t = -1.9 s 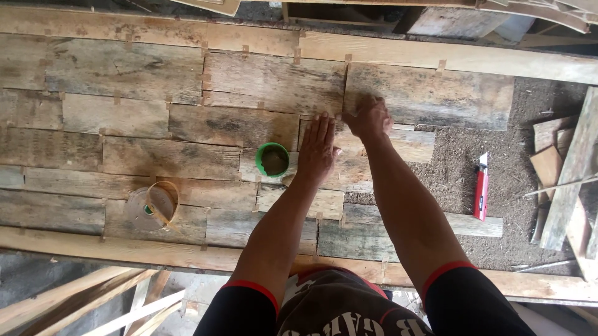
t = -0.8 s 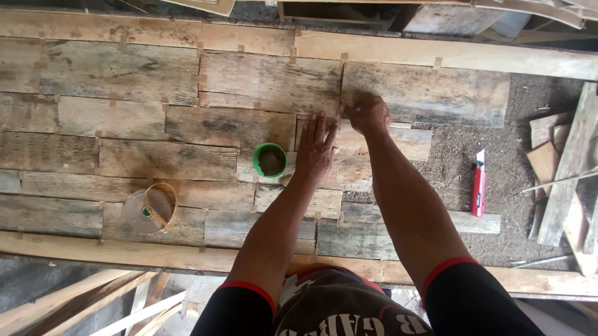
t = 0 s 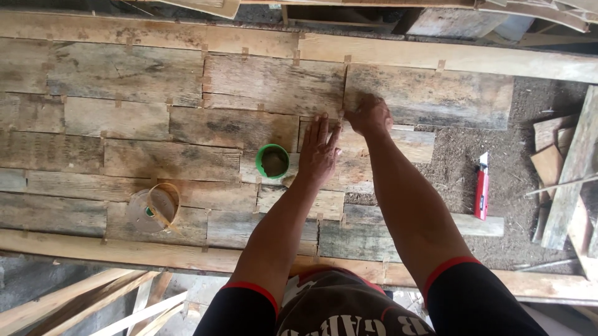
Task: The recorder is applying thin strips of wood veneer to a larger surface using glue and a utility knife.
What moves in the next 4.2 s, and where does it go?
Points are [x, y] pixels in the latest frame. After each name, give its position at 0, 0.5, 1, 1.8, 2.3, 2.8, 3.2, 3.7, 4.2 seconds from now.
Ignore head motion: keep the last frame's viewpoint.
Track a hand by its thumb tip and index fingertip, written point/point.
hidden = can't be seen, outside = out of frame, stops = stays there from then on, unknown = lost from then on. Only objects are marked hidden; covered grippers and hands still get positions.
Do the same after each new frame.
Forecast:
right hand: [338, 114]/[357, 113] [339, 117]/[360, 107] [342, 113]/[360, 105] [342, 127]/[361, 105] [337, 125]/[362, 105] [336, 111]/[362, 96] [338, 111]/[362, 101] [350, 149]/[360, 142] [380, 262]/[385, 255]

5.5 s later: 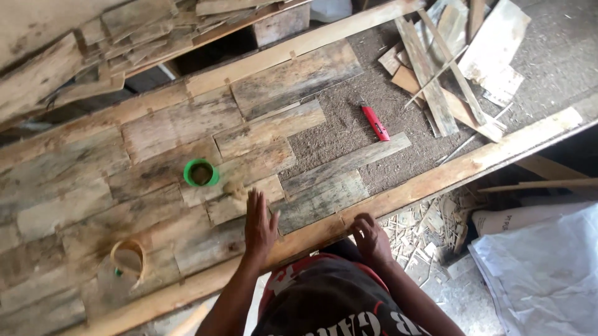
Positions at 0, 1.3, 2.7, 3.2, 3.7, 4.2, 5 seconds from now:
short strip of brown paper tape: hidden hidden [222, 221] [221, 214] [212, 205] [214, 201] [215, 174]
left hand: [278, 211]/[260, 191] [267, 261]/[241, 255] [219, 228]/[213, 220] [214, 213]/[220, 213] [208, 204]/[214, 205] [206, 195]/[209, 197] [213, 172]/[206, 182]
right hand: [352, 228]/[353, 226] [299, 208]/[295, 198] [232, 211]/[235, 211] [223, 211]/[224, 210] [215, 206]/[218, 202] [215, 196]/[217, 195] [214, 175]/[223, 163]

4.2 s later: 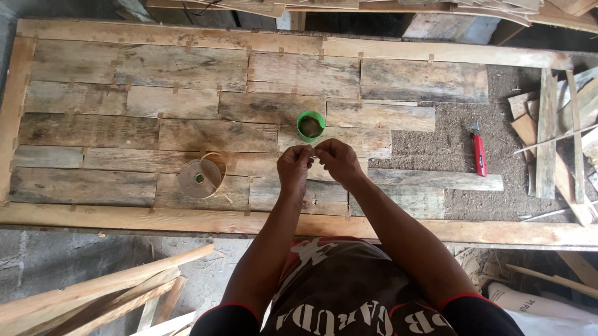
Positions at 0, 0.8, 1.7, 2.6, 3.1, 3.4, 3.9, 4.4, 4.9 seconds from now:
small green cup with sponge: [310, 125] [310, 125] [310, 125] [306, 125] [307, 122] [305, 124] [304, 124] [301, 127] [266, 113]
short strip of brown paper tape: [313, 155] [312, 132] [316, 129] [309, 133] [309, 133] [308, 135] [312, 134] [341, 126] [333, 108]
left hand: [309, 146]/[309, 149] [311, 130]/[293, 136] [306, 125]/[290, 133] [299, 129]/[295, 122] [302, 127]/[295, 117] [299, 128]/[290, 120] [307, 133]/[293, 126] [315, 136]/[278, 113] [281, 122]/[243, 100]
right hand: [318, 151]/[318, 151] [316, 133]/[328, 126] [325, 128]/[336, 122] [318, 132]/[325, 120] [320, 150]/[308, 126] [322, 145]/[314, 127] [321, 132]/[319, 134] [346, 123]/[346, 126] [334, 108]/[337, 109]

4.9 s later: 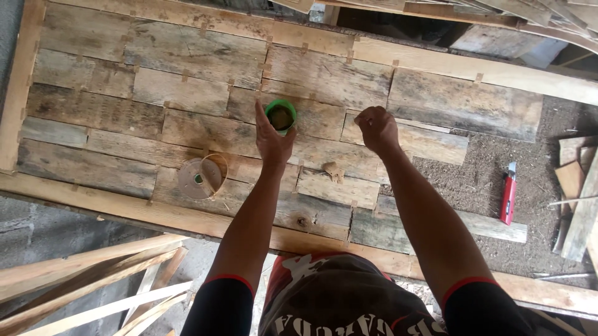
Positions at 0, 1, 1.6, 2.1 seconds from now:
short strip of brown paper tape: [357, 119] [349, 112] [346, 113] [344, 114]
left hand: [295, 127]/[255, 99] [341, 135]/[339, 108] [337, 137]/[343, 112] [337, 138]/[345, 114]
right hand: [358, 119]/[360, 120] [352, 107]/[354, 106] [346, 110]/[348, 108] [345, 111]/[349, 109]

